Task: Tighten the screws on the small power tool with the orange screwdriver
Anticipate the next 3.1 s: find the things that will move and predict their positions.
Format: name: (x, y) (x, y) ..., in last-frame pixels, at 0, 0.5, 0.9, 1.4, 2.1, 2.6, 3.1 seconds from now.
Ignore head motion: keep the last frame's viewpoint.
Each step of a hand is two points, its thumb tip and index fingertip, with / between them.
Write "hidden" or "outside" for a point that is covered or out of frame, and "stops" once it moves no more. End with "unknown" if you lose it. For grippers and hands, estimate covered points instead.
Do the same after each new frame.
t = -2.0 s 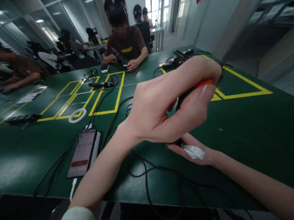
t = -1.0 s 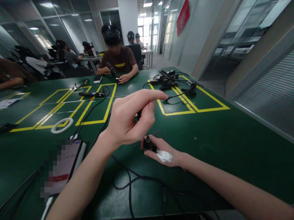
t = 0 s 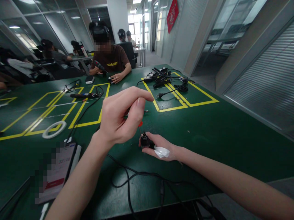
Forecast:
left hand: (145, 99)/(154, 106) (151, 99)/(148, 109) (150, 99)/(146, 111) (141, 98)/(151, 108) (142, 99)/(153, 105) stops
right hand: (141, 151)/(141, 144) (141, 151)/(140, 144) (144, 150)/(135, 134) (153, 133)/(143, 130) (159, 118)/(150, 128) (156, 125)/(166, 140) (151, 135)/(164, 142)

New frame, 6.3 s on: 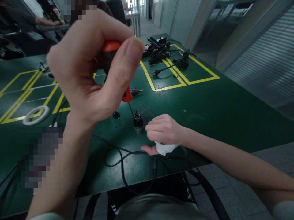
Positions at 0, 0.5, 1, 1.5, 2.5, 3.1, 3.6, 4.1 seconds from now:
right hand: (140, 146)/(157, 144) (139, 165)/(159, 159) (140, 162)/(158, 157) (144, 125)/(153, 120) (127, 134)/(135, 130) (132, 128)/(135, 127) stops

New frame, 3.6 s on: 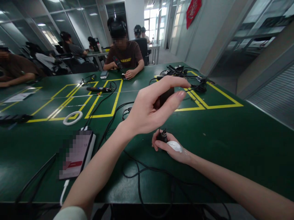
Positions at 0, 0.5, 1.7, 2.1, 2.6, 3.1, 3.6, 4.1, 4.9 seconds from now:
orange and black screwdriver: (164, 101) (163, 101) (160, 101) (159, 101) (160, 100) (159, 102) (159, 102) (159, 104) (157, 103)
left hand: (183, 93)/(191, 91) (185, 94)/(182, 101) (190, 92)/(175, 97) (187, 90)/(181, 91) (178, 88)/(180, 83) (176, 88)/(178, 94) (178, 89)/(175, 97) (183, 90)/(172, 100) (171, 90)/(177, 95)

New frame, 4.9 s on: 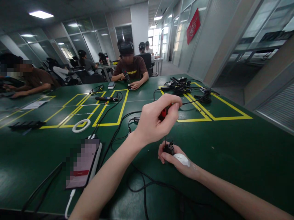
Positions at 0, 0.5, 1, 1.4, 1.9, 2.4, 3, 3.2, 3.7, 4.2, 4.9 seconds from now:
left hand: (177, 106)/(182, 110) (182, 109)/(186, 110) (184, 110)/(183, 113) (180, 112)/(190, 107) (183, 110)/(186, 113) (190, 111)/(182, 115) (184, 109)/(184, 106) (185, 110)/(184, 106) (183, 109)/(187, 107) (177, 108)/(187, 105) (176, 106)/(186, 108)

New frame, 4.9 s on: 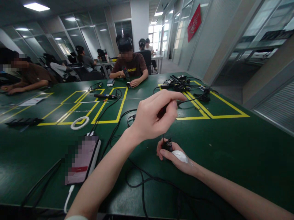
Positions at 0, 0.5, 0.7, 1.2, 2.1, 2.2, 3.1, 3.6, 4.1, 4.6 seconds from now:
left hand: (176, 103)/(185, 104) (175, 105)/(187, 104) (174, 107)/(188, 103) (177, 105)/(183, 108) (182, 103)/(187, 99) (183, 104)/(183, 106) (184, 104)/(184, 107) (184, 104)/(186, 103) (176, 103)/(184, 105) (176, 103)/(183, 105)
right hand: (159, 150)/(159, 153) (159, 150)/(159, 153) (159, 150)/(159, 153) (159, 150)/(160, 153) (158, 150)/(159, 152) (158, 150)/(159, 152) (159, 150)/(160, 152) (158, 150)/(160, 153) (159, 150)/(160, 152) (166, 151)/(158, 148)

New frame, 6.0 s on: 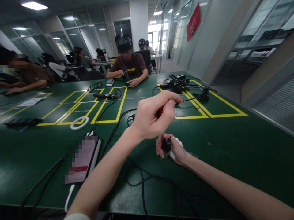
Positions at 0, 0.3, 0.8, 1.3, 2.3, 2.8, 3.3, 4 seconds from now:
left hand: (175, 101)/(183, 106) (182, 104)/(183, 107) (183, 103)/(180, 109) (184, 105)/(185, 105) (181, 105)/(180, 109) (181, 103)/(185, 106) (181, 103)/(179, 109) (178, 100)/(183, 107)

